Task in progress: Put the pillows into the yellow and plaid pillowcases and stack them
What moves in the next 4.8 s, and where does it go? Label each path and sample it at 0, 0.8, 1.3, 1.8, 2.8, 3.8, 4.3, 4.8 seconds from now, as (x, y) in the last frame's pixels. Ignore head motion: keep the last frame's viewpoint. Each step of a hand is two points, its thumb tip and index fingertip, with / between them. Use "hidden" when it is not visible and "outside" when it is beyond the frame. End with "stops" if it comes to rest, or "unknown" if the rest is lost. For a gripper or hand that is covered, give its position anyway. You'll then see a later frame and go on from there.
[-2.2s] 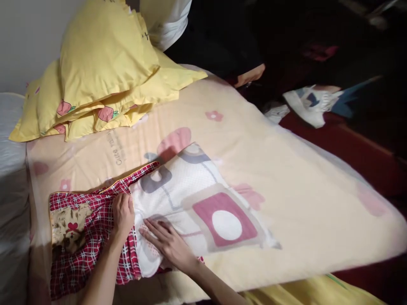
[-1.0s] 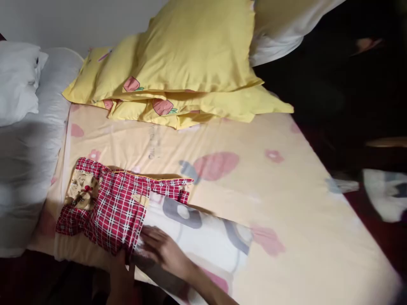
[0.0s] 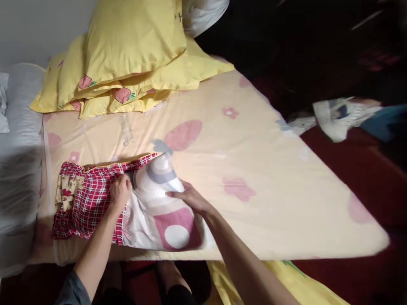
white patterned pillow: (160, 208) (157, 204) (152, 199) (152, 195) (150, 202) (154, 199) (148, 207) (151, 208)
left hand: (127, 181)/(127, 181) (126, 175)/(129, 179) (119, 201)/(120, 196) (121, 230)/(121, 240) (125, 248)/(126, 254) (130, 185)/(133, 188) (118, 179)/(120, 180) (127, 183)/(128, 176)
right hand: (170, 192)/(167, 180) (128, 193)/(126, 192) (172, 209)/(189, 193) (175, 215)/(160, 221) (144, 244)/(138, 247) (124, 194)/(119, 193) (133, 192)/(132, 177) (128, 193)/(126, 191)

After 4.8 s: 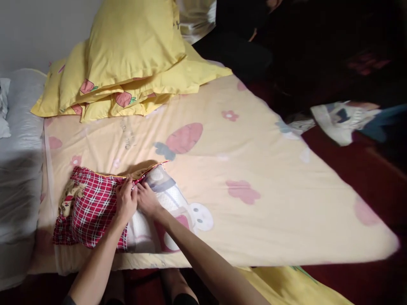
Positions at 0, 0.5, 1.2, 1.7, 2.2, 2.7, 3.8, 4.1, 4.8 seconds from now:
red plaid pillowcase: (94, 208) (93, 204) (83, 200) (33, 224) outside (18, 246) (59, 240) (56, 248) outside
white patterned pillow: (156, 212) (158, 209) (117, 223) (55, 251) outside outside outside outside outside
left hand: (131, 186)/(131, 179) (139, 182)/(144, 168) (96, 244)/(98, 237) outside/(52, 291) outside outside/(15, 301) (44, 264)/(53, 249) (39, 268)/(49, 259) outside
right hand: (131, 197)/(129, 194) (206, 243)/(196, 240) unknown

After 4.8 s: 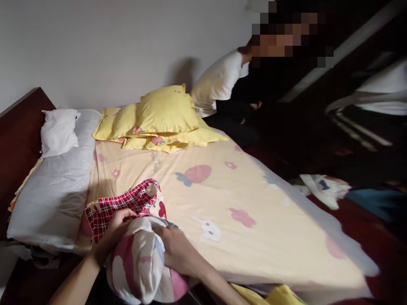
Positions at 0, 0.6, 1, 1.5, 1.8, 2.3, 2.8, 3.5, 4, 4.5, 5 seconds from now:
red plaid pillowcase: (122, 206) (133, 214) (131, 208) (118, 204) (119, 204) (120, 213) (118, 211) (113, 210) (113, 215) (118, 217) (120, 217)
white patterned pillow: (143, 258) (155, 254) (147, 250) (134, 236) (134, 244) (124, 259) (126, 253) (121, 250) (121, 256) (121, 258) (131, 252)
left hand: (136, 219)/(138, 218) (136, 234)/(145, 224) (124, 224)/(127, 216) (121, 232)/(125, 219) (114, 236)/(120, 221) (119, 229)/(121, 226) (123, 233)/(128, 227) (123, 233)/(125, 227) (119, 239)/(125, 238) (99, 260)/(100, 237) (112, 247)/(114, 238)
right hand: (153, 247)/(150, 239) (158, 244)/(155, 223) (134, 251)/(131, 226) (123, 233)/(122, 229) (135, 239)/(129, 217) (129, 243)/(126, 241) (141, 234)/(137, 223) (132, 230)/(124, 220) (133, 223)/(128, 218) (139, 225)/(136, 224) (137, 268)/(127, 259)

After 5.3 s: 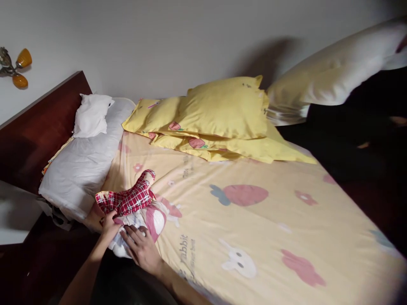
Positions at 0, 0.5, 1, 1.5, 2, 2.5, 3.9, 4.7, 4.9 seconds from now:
red plaid pillowcase: (127, 200) (122, 195) (124, 197) (125, 211) (123, 209) (146, 209) (145, 209) (143, 206) (138, 207)
white patterned pillow: (137, 229) (136, 216) (130, 222) (138, 239) (128, 237) (144, 236) (154, 233) (153, 227) (143, 233)
left hand: (121, 222)/(120, 219) (111, 221)/(115, 214) (119, 228)/(119, 221) (115, 245)/(117, 245) (106, 228)/(108, 226) (124, 226)/(127, 220) (120, 218)/(126, 217) (131, 227)/(136, 232) (119, 229)/(125, 231)
right hand: (124, 246)/(120, 232) (124, 228)/(117, 216) (135, 204)/(134, 201) (151, 223)/(144, 210) (137, 221)/(134, 209) (165, 215)/(167, 211) (143, 219)/(140, 221) (143, 216)/(141, 218) (158, 225)/(154, 219)

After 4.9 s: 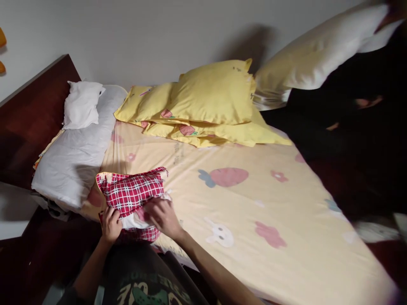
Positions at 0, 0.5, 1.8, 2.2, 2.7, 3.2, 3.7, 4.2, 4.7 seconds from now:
red plaid pillowcase: (132, 195) (125, 196) (149, 191) (156, 187) (142, 194) (146, 200) (143, 210) (162, 218) (155, 220)
white patterned pillow: (137, 219) (132, 220) (145, 219) (155, 226) (141, 222) (148, 234) (143, 241) (152, 245) (152, 253)
left hand: (115, 217)/(120, 218) (103, 218)/(107, 216) (123, 194)/(123, 193) (119, 197)/(103, 178) (111, 200)/(111, 189) (122, 219)/(127, 219) (121, 188)/(118, 180) (132, 196)/(128, 191) (117, 190)/(118, 189)
right hand: (151, 210)/(147, 205) (148, 206)/(144, 198) (174, 215)/(173, 217) (197, 211)/(194, 202) (166, 207)/(160, 205) (169, 216)/(169, 216) (174, 199)/(175, 199) (213, 209)/(210, 212) (239, 212)/(217, 206)

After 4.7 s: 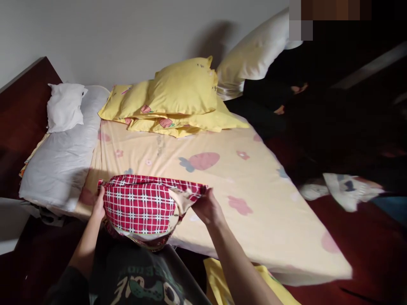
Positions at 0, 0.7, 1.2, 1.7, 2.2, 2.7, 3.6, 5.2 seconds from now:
red plaid pillowcase: (141, 208) (138, 206) (143, 206) (142, 202) (140, 201) (144, 164) (148, 180) (152, 187)
white patterned pillow: (141, 237) (149, 232) (144, 235) (142, 229) (142, 228) (125, 176) (134, 193) (170, 190)
left hand: (105, 186)/(107, 185) (103, 180)/(106, 184) (121, 194)/(119, 190) (119, 180)/(117, 184) (111, 175)/(112, 178) (112, 195)/(110, 195) (130, 178)/(132, 181) unknown
right hand: (206, 187)/(191, 186) (162, 195)/(167, 194) (166, 196)/(164, 187) (168, 193)/(171, 195) (159, 190)/(164, 192) (170, 167)/(164, 166) (168, 191)/(164, 193) (206, 201)/(206, 208)

